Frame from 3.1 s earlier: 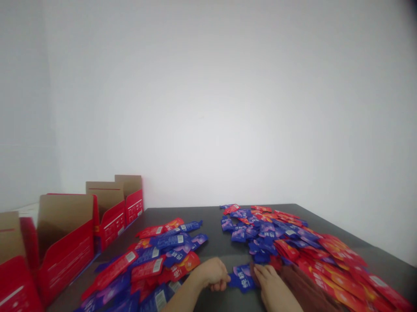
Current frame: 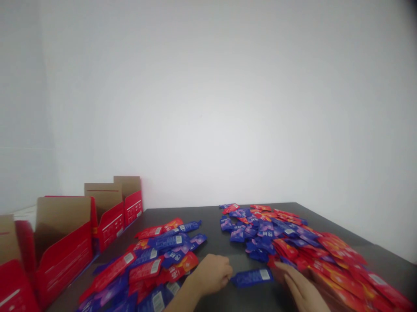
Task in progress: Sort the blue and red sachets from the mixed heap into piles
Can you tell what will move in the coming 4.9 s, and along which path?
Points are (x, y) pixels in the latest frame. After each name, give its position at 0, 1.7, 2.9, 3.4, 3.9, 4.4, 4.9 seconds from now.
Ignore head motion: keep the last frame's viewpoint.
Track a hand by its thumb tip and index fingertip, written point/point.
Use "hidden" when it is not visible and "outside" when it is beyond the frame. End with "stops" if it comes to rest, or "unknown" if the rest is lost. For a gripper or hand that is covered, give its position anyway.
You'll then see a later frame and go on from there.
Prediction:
brown cloth: (319, 291) (311, 293) hidden hidden (304, 284) (300, 285) (314, 286)
blue sachet: (251, 277) (247, 286) (160, 242) (146, 234) stops
left hand: (226, 280)/(226, 282) (226, 283)/(231, 279) (197, 242)/(194, 241) (245, 230)/(236, 227) unknown
right hand: (286, 280)/(274, 269) (260, 286)/(248, 282) unknown

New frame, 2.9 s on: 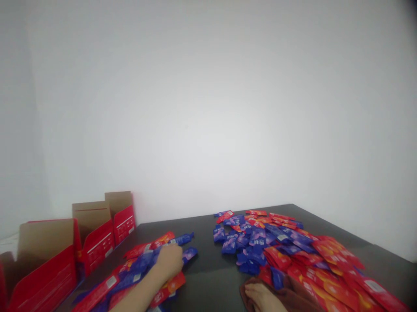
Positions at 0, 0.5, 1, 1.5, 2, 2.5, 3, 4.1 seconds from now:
brown cloth: hidden hidden (295, 299) (291, 300) (305, 300) outside (300, 299) (293, 303)
blue sachet: (150, 259) (134, 252) stops
blue sachet: hidden hidden hidden (228, 273) (229, 282) (239, 302) (240, 298) (233, 301)
left hand: (185, 257)/(183, 256) (238, 240)/(230, 236) unknown

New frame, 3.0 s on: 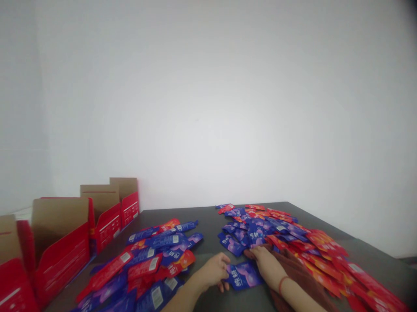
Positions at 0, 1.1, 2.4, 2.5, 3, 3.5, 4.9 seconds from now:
brown cloth: (296, 276) (290, 279) (287, 279) (286, 278) (286, 279) (298, 282) (299, 286)
left hand: (233, 281)/(231, 264) (221, 284)/(227, 272) (240, 286)/(234, 277) (239, 287)/(234, 278) (239, 286)/(237, 277) (242, 282)/(237, 270) (230, 274)/(232, 276)
right hand: (255, 256)/(246, 256) (251, 287)/(239, 269) (256, 300)/(241, 279) (261, 297)/(246, 279) (257, 297)/(243, 281) (272, 301)/(257, 286) (261, 291)/(247, 282)

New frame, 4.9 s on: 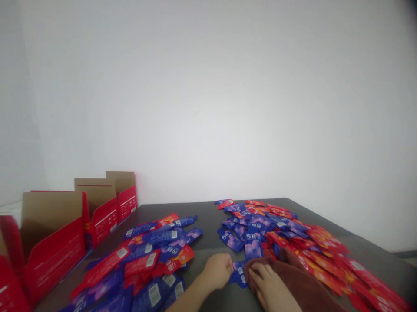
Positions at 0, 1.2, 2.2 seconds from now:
blue sachet: (240, 274) (249, 277) (248, 288)
left hand: (229, 270)/(231, 272) (229, 282)/(236, 268) (226, 290)/(229, 274)

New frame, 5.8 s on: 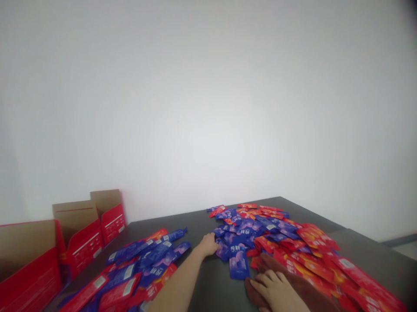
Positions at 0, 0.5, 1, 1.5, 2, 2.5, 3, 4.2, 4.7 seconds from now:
brown cloth: (296, 286) (292, 289) (288, 293) (287, 300) (285, 289) (284, 298) (277, 299) (268, 301) (266, 301)
blue sachet: (222, 250) (222, 249) (220, 253) (228, 283) (228, 285) (225, 280) (222, 282) (230, 276) (231, 276)
left hand: (220, 249)/(219, 238) (219, 258)/(211, 238) (220, 255)/(213, 255) (221, 296)/(223, 294) (221, 293)/(216, 297) (220, 292)/(212, 298) (216, 288)/(215, 290) (216, 280)/(212, 287) (216, 281)/(211, 286)

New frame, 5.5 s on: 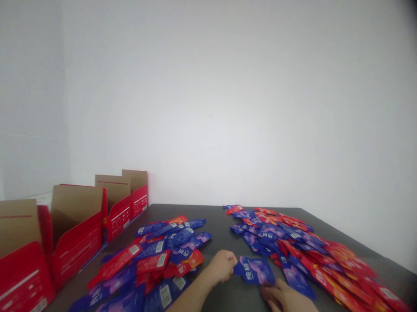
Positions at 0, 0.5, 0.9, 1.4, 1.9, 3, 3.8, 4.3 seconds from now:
brown cloth: (277, 297) (290, 290) outside (310, 311) (304, 303) (309, 307) (298, 304) (301, 300)
blue sachet: (255, 270) (262, 279) (259, 287) (249, 288) (245, 277) (247, 273) (241, 275) (246, 273)
left hand: (236, 260)/(235, 269) (241, 283)/(241, 284) (238, 274)/(238, 271) (230, 276)/(231, 278) (228, 271)/(230, 271) (227, 268)/(229, 269) stops
right hand: (271, 295)/(263, 297) (284, 282)/(279, 274) (271, 285)/(266, 286) (267, 296)/(256, 283) (252, 271)/(248, 271) (270, 282)/(259, 276) (251, 270)/(246, 271) (262, 269)/(258, 271)

